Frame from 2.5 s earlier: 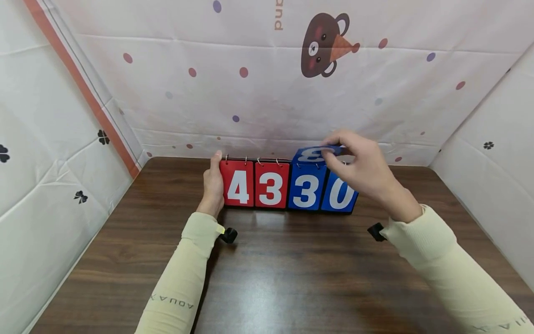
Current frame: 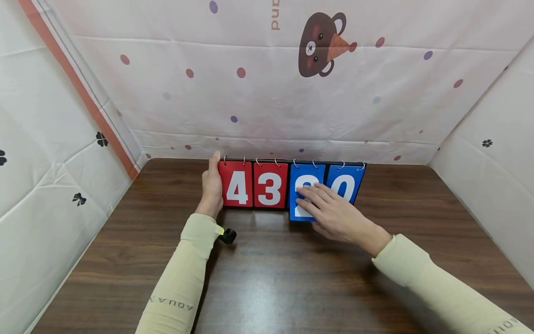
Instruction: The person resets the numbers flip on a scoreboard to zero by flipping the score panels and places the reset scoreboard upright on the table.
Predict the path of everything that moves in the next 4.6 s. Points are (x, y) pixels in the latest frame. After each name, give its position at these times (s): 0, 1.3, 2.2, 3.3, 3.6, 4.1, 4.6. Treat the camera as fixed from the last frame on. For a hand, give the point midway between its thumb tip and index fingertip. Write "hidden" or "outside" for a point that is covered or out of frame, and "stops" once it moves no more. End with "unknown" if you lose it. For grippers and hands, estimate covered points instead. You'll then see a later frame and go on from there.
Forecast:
right hand: (306, 216) (297, 197) (309, 138) (298, 154) (300, 156) (304, 157) (309, 159)

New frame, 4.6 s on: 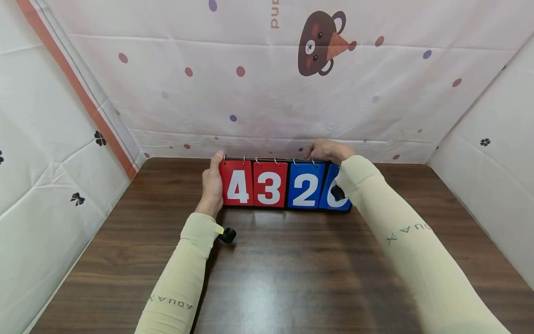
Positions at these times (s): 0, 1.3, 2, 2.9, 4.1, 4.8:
blue number card (1 / 2): hidden (301, 154) (302, 140) (308, 130) (309, 163) (307, 184)
right hand: (309, 158) (309, 155) (312, 130) (321, 110) (318, 160) (306, 206)

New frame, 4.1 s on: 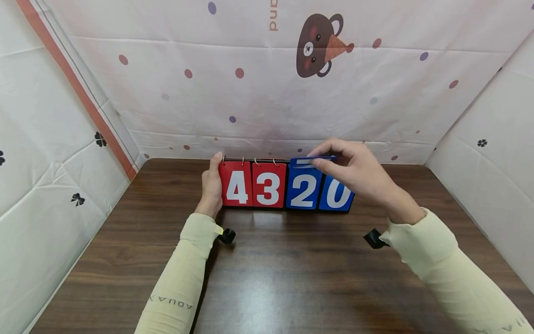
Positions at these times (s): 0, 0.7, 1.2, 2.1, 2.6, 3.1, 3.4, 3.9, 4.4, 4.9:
blue number card (1 / 2): (307, 163) (305, 184) stops
right hand: (316, 160) (304, 206) (301, 219) (301, 217) (302, 217) (301, 211) (298, 199) (300, 167) (298, 153) (301, 145)

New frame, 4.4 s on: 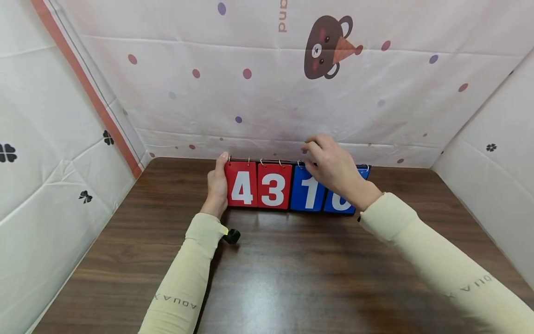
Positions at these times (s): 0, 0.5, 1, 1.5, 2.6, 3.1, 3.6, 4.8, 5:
blue number card (0 / 1): hidden hidden hidden hidden hidden hidden (302, 157) (306, 145) (307, 139)
right hand: (305, 155) (307, 146) (301, 147) (295, 161) (305, 165) (307, 159) (307, 156) (312, 132) (317, 122)

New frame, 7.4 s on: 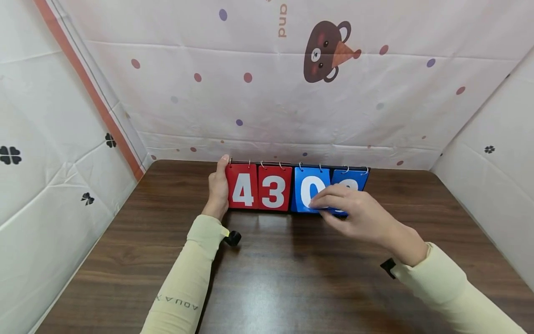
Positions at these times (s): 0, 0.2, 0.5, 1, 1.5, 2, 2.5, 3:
right hand: (320, 214) (317, 219) (311, 223) (309, 223) (308, 220) (308, 220) (298, 214) (281, 190)

